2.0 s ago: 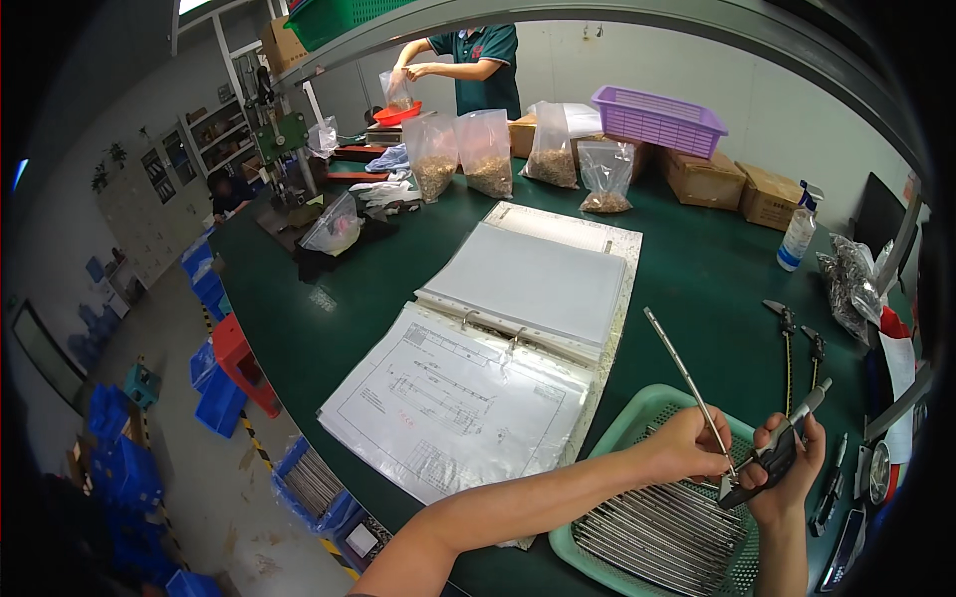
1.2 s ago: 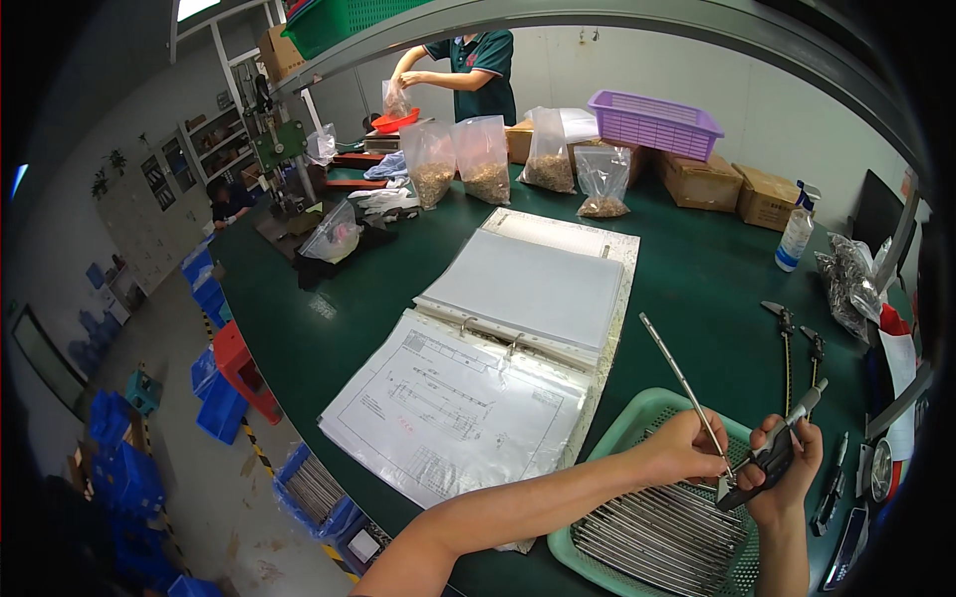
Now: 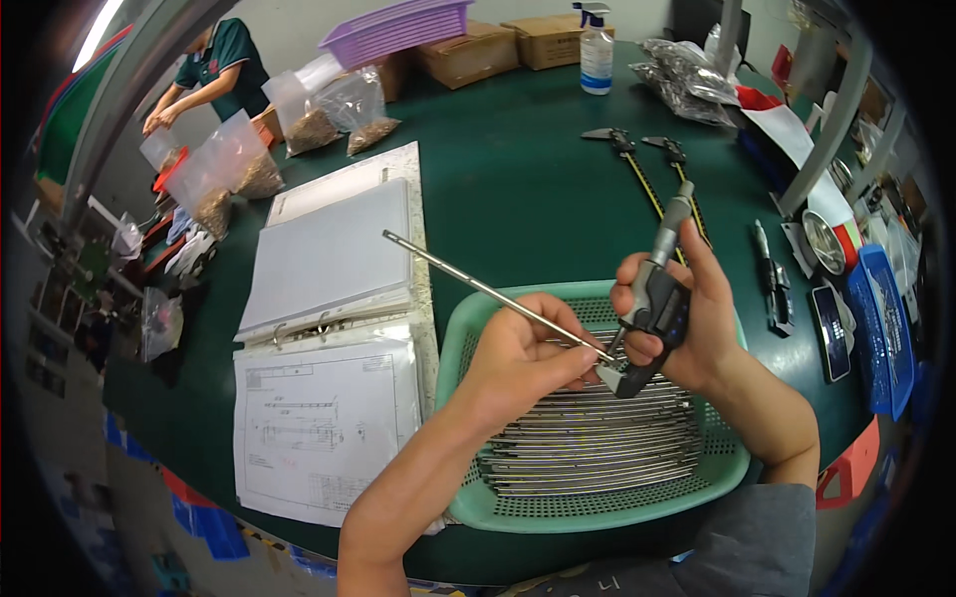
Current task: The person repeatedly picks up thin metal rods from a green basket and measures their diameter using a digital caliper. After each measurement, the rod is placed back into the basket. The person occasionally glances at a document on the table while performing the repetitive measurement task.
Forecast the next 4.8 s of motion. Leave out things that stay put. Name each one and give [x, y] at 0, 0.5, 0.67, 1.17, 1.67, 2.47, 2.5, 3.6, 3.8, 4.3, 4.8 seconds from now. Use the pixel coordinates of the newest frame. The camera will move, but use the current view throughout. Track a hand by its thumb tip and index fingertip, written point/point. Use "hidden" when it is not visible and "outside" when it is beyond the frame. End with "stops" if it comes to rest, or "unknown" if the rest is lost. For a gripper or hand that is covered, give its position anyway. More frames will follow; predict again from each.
left hand: [594, 351]/[578, 334] [585, 352]/[566, 330] [586, 352]/[567, 331] [593, 359]/[575, 331] [588, 356]/[567, 331] [588, 357]/[569, 330] [588, 357]/[570, 330] [579, 338]/[572, 331] [580, 339]/[573, 332] unknown

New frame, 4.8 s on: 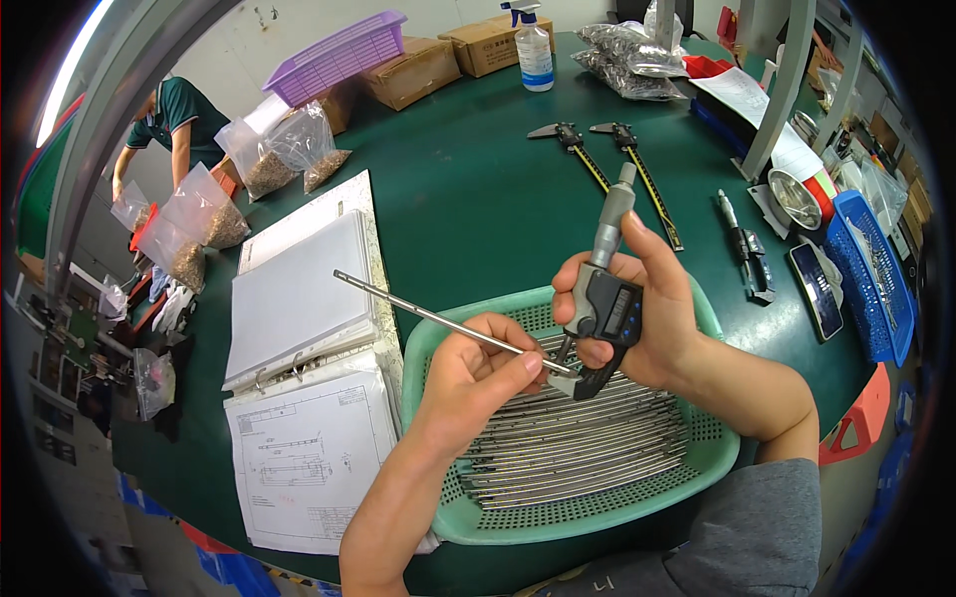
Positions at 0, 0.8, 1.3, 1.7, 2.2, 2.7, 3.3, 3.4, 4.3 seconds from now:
thin metal rod: [456, 325] [467, 326] [467, 327] [473, 329] [481, 327] [482, 306] stops
left hand: [535, 357]/[528, 347] [510, 338]/[515, 339] [508, 340]/[513, 341] [521, 345]/[522, 341] [532, 352]/[532, 342] [549, 333]/[545, 327] stops
right hand: [637, 211]/[564, 284] [641, 209]/[566, 280] [636, 211]/[564, 280] [637, 212]/[567, 278] [643, 210]/[576, 279] [640, 202]/[587, 262] stops

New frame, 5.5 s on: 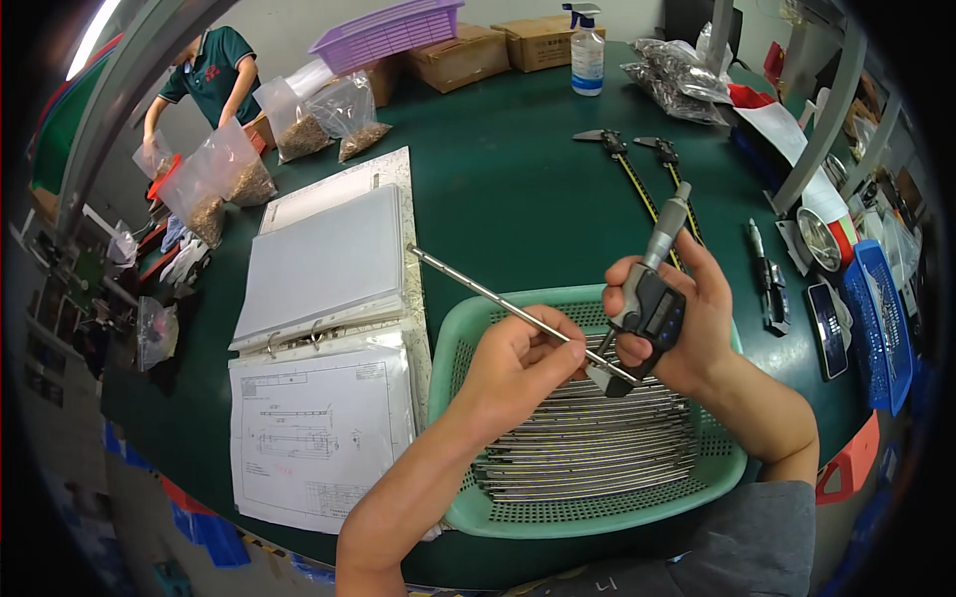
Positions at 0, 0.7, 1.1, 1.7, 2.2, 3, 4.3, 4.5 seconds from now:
thin metal rod: [526, 316] [529, 320] [536, 324] [532, 292] [516, 272] [535, 272] [544, 278] [544, 278]
gray and black digital micrometer: [648, 297] [648, 296] [651, 295] [669, 294] [657, 289] [671, 285] [645, 289] [644, 289]
left hand: [583, 344]/[581, 339] [554, 328]/[557, 324] [564, 339]/[565, 333] [572, 317]/[574, 306] [552, 293]/[547, 294] [568, 296]/[565, 301] [565, 309]/[570, 299] [565, 308]/[570, 298]
right hand: [687, 227]/[616, 276] [681, 227]/[618, 274] [689, 224]/[615, 278] [701, 220]/[641, 260] [649, 247]/[629, 267] [662, 240]/[656, 258] [636, 254]/[627, 271] [636, 254]/[627, 270]

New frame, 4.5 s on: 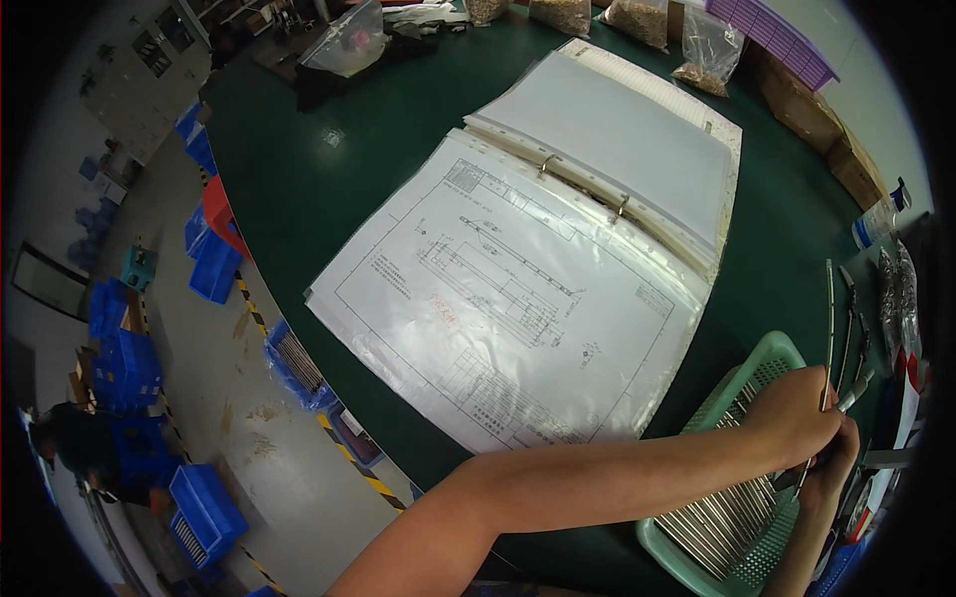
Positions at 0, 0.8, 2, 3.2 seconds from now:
thin metal rod: [828, 378] [833, 374] [753, 445] hidden
gray and black digital micrometer: [825, 436] [824, 432] [880, 454] [831, 454]
left hand: [825, 414]/[822, 406] [834, 408]/[824, 411] [714, 472]/[724, 465] [810, 473]/[839, 461]

